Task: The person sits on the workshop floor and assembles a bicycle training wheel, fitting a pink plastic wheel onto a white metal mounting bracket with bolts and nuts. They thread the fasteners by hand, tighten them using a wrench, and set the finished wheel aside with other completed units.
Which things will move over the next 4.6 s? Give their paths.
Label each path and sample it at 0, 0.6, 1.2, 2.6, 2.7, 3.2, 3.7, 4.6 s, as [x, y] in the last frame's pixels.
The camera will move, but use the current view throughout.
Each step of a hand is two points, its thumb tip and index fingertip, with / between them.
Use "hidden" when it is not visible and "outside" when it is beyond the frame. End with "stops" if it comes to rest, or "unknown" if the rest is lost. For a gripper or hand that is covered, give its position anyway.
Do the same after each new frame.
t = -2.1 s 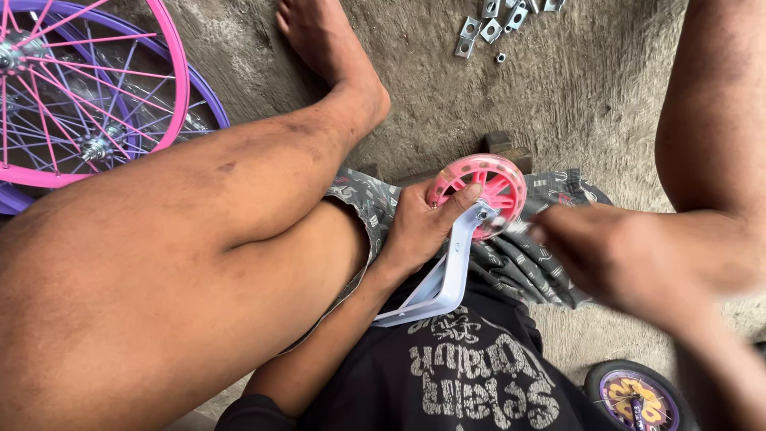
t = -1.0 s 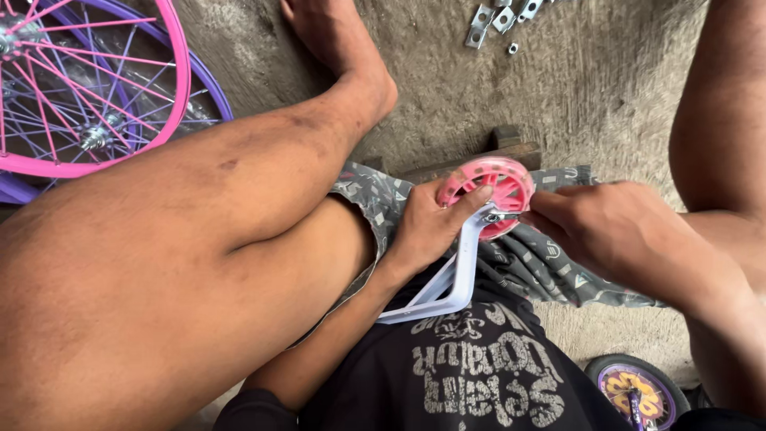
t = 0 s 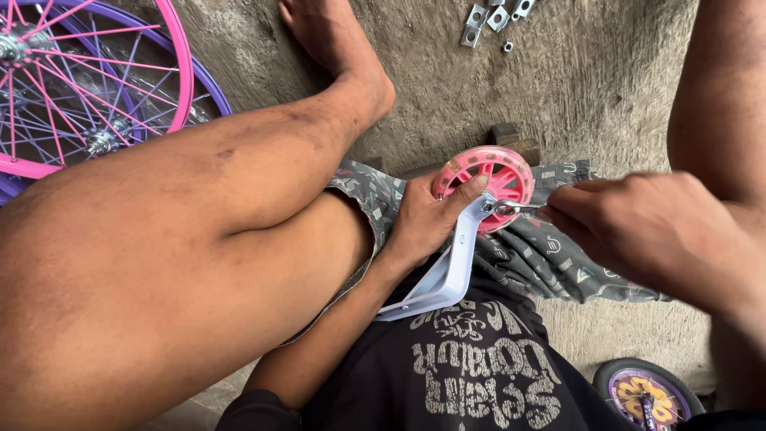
steel ring wrench: [524, 207] [498, 207] [493, 211] [500, 204] [500, 203] [485, 221] [524, 212] [499, 208]
right hand: [547, 228]/[558, 209] [537, 177]/[560, 182] [503, 226]/[498, 228] [534, 188]/[560, 186] [519, 203]/[538, 199] [482, 236]/[464, 249] [546, 231]/[551, 218] [510, 217]/[512, 206]

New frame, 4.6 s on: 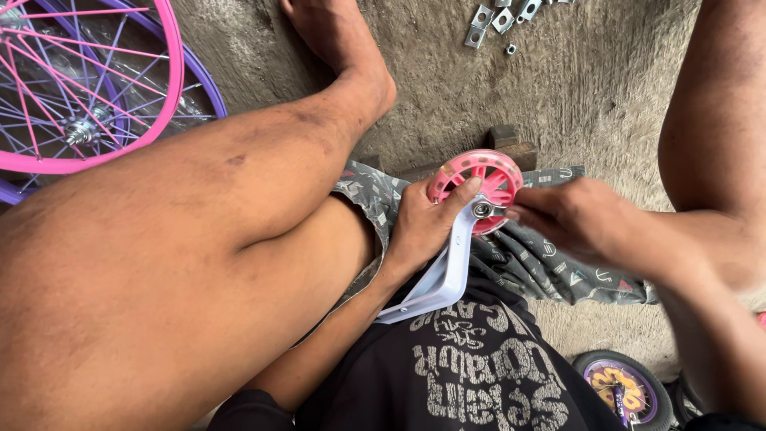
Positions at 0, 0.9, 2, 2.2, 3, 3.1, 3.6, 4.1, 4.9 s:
pink training wheel with white bracket: [475, 198] [485, 198] [515, 304] [510, 298] [511, 309] [511, 306] [468, 264] [424, 237] [497, 265]
steel ring wrench: [498, 211] [511, 219] hidden hidden hidden hidden hidden [492, 272] outside
left hand: [476, 184]/[475, 184] [489, 187]/[487, 187] [519, 331]/[500, 263] [512, 321]/[493, 260] [513, 339]/[477, 290] [510, 332]/[476, 287] [460, 279]/[464, 245] [396, 226]/[430, 210] outside
right hand: [509, 221]/[511, 210] [521, 238]/[538, 229] [576, 328]/[565, 300] [571, 319]/[562, 297] [566, 358]/[557, 318] [576, 361]/[567, 332] [477, 289]/[461, 266] [486, 306]/[471, 297] outside

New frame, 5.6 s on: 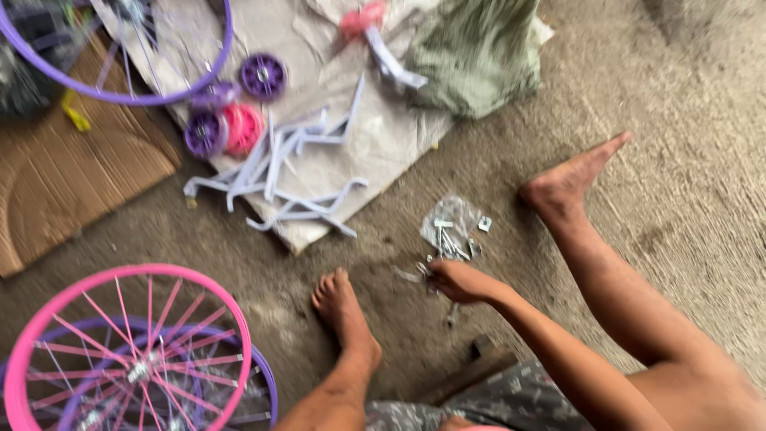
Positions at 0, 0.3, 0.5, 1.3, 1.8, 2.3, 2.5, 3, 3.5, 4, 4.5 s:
pink training wheel with white bracket: [485, 427] outside outside outside outside outside outside outside outside outside [477, 425]
steel ring wrench: [425, 269] [500, 369] [559, 422] [476, 320] stops
flat open-end wrench: [409, 275] [470, 375] [513, 425] outside outside [505, 426] outside outside outside outside outside
left hand: [341, 279]/[344, 278] [391, 330]/[386, 312] outside outside outside outside outside outside outside outside [464, 416]/[478, 409]
right hand: [427, 281]/[431, 277] [497, 390]/[488, 386] outside outside outside outside outside outside outside outside [490, 317]/[484, 289]

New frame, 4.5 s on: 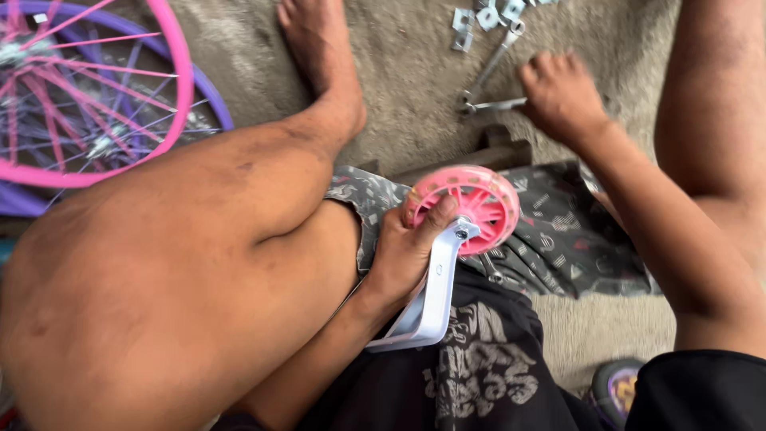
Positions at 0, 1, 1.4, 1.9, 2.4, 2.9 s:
pink training wheel with white bracket: [462, 218] [471, 213] [479, 221] [479, 229] [486, 229] [485, 233]
steel ring wrench: [503, 104] [528, 223] [498, 222] [510, 249] [504, 241] [514, 242]
left hand: [453, 206]/[468, 202] [468, 199]/[473, 207] [481, 208]/[481, 214] [484, 223]/[488, 216] [495, 221]/[492, 222] [491, 226]/[491, 220]
right hand: [514, 108]/[523, 70] [568, 232]/[539, 202] [551, 204]/[562, 202] [555, 273]/[538, 248] [559, 253]/[560, 236] [551, 256]/[539, 231]

